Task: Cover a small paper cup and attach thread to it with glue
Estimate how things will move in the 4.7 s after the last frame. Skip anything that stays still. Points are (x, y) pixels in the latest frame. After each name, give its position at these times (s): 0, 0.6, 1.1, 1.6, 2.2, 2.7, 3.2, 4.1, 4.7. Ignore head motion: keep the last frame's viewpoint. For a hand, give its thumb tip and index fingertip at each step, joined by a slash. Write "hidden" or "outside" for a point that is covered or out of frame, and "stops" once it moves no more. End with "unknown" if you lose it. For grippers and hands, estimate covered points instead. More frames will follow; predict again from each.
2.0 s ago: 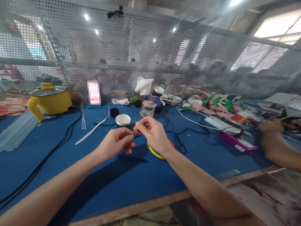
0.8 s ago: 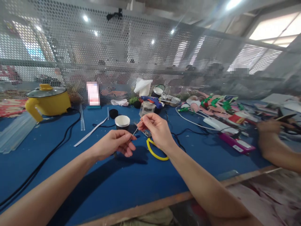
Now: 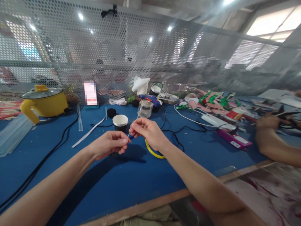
thin metal wire: (132, 128) (134, 122) (134, 122) (134, 122) (137, 124) (137, 124) (136, 127) (134, 130) (126, 148)
right hand: (132, 124)/(133, 127) (128, 131)/(132, 131) (129, 131)/(133, 131) (128, 132)/(132, 132) (132, 124)/(133, 127) (133, 122)/(134, 126) (135, 120)/(136, 125) (136, 118)/(137, 122) (132, 125)/(133, 126)

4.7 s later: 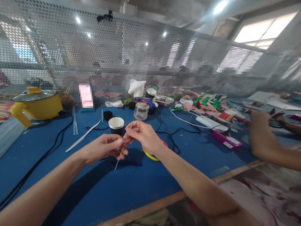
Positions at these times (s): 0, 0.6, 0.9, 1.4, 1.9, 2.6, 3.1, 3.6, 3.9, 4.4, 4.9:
thin metal wire: (121, 152) (118, 146) (119, 146) (119, 148) (124, 142) (123, 143) (126, 138) (131, 128) (132, 126) (131, 130) (130, 132)
left hand: (127, 142)/(126, 148) (127, 139)/(124, 142) (129, 142)/(125, 146) (130, 141)/(125, 146) (128, 141)/(128, 143) (130, 141)/(125, 145) (126, 137)/(126, 143) (129, 140)/(125, 147) stops
right hand: (127, 128)/(128, 129) (127, 128)/(125, 132) (127, 128)/(126, 132) (125, 132)/(126, 133) (129, 126)/(129, 127) (126, 131)/(128, 133) (131, 124)/(131, 127) (125, 131)/(127, 134) (124, 131)/(126, 134) (129, 124)/(129, 128) (137, 117)/(136, 120)

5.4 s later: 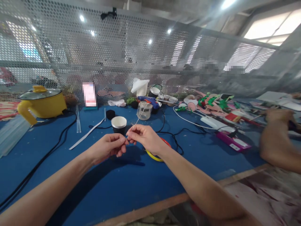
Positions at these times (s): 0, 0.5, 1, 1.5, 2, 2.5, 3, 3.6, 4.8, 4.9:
thin metal wire: (135, 126) (145, 120) (147, 111) (132, 125) (131, 129) (141, 124) (142, 126) stops
left hand: (128, 138)/(126, 146) (132, 140)/(130, 144) (131, 134)/(134, 145) (130, 131)/(136, 137) (133, 128)/(132, 143) (139, 142)/(138, 133) (134, 140)/(131, 136) (127, 131)/(126, 129) (131, 139)/(129, 141) (128, 134)/(128, 137)
right hand: (127, 134)/(128, 136) (141, 120)/(141, 126) (145, 107)/(144, 111) (131, 133)/(132, 140) (134, 137)/(135, 144) (138, 134)/(139, 137) (140, 132)/(143, 137) (140, 129)/(144, 136) (139, 132)/(143, 138) (140, 129)/(144, 135)

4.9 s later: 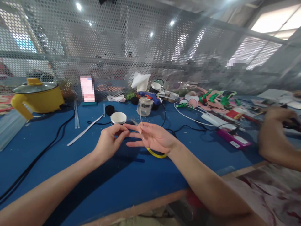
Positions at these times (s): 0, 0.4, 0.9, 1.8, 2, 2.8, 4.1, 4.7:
thin metal wire: (141, 122) (144, 119) (139, 122) (142, 116) (143, 114) (142, 115) (136, 117) (134, 118)
black-covered paper cup: (119, 119) (119, 119) (119, 119) (119, 119) (119, 119) (119, 119) (114, 111) (118, 123)
blue-handled pliers: (120, 154) (120, 154) (120, 154) (120, 154) (120, 154) (109, 151) (97, 148) (97, 148)
left hand: (128, 131)/(127, 133) (139, 137)/(131, 142) (140, 138)/(136, 143) (145, 157)/(140, 166) (143, 142)/(138, 154) (109, 161)/(115, 147) (109, 115)/(110, 113) (97, 122)/(99, 124)
right hand: (140, 126)/(144, 132) (143, 119)/(145, 127) (137, 126)/(140, 135) (138, 126)/(136, 125) (139, 124)/(137, 123) (139, 125)/(137, 125) (137, 126)/(134, 129) (136, 127)/(134, 131)

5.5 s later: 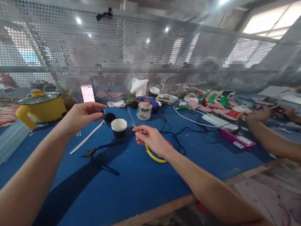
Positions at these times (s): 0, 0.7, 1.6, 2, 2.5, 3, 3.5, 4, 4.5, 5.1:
thin metal wire: (134, 123) (116, 114) (143, 111) (132, 124) (131, 127) (123, 139) (116, 135) (115, 134) (117, 134) (117, 136)
black-covered paper cup: (119, 128) (119, 128) (98, 126) (94, 124) stops
blue hot glue gun: (148, 101) (148, 101) (148, 101) (148, 101) (148, 101) (148, 101) (148, 99) (149, 99) (151, 120) (151, 122)
short black thread: (106, 120) (111, 121) hidden hidden (126, 132) (119, 137) (115, 139) (117, 137) (117, 138) (118, 140)
left hand: (105, 114)/(106, 109) (113, 118)/(113, 112) (102, 127)/(103, 113) (133, 130)/(135, 131) (125, 129)/(123, 133) (127, 125)/(125, 132) (124, 124)/(125, 129) (122, 123)/(124, 126) (124, 123)/(124, 127) (125, 123)/(125, 128)
right hand: (136, 133)/(133, 131) (116, 122)/(115, 125) (140, 113)/(139, 115) (131, 134)/(130, 135) (133, 137)/(131, 138) (146, 112)/(144, 115) (146, 102)/(149, 104) (146, 111)/(143, 109) (145, 128)/(143, 130) (144, 130)/(147, 136)

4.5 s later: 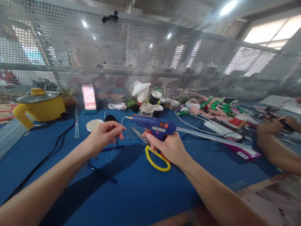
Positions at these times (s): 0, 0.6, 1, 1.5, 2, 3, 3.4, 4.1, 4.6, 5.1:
thin metal wire: (117, 138) (117, 140) (117, 140) (117, 141) (117, 141) (118, 141) (118, 141) (117, 140) (114, 132) (116, 133)
blue hot glue gun: (154, 126) (154, 128) (154, 128) (153, 127) (155, 126) (153, 128) (153, 127) (150, 129) (161, 116) (153, 125)
short black thread: (117, 143) (118, 145) (118, 145) (118, 145) (118, 146) (119, 146) (118, 146) (118, 145) (112, 139) (111, 141)
left hand: (125, 127)/(125, 131) (126, 128)/(126, 132) (126, 128)/(126, 132) (126, 128)/(126, 132) (126, 128)/(127, 133) (125, 127)/(127, 133) (124, 126)/(126, 132) (124, 126)/(126, 132) (120, 124)/(122, 127) (119, 124)/(122, 128)
right hand: (147, 134)/(145, 135) (146, 136)/(149, 142) (146, 135)/(150, 143) (146, 135)/(150, 142) (146, 134)/(149, 142) (145, 135)/(146, 140) (145, 134)/(146, 139) (144, 135)/(143, 140) (156, 120)/(159, 125) (153, 126)/(159, 133)

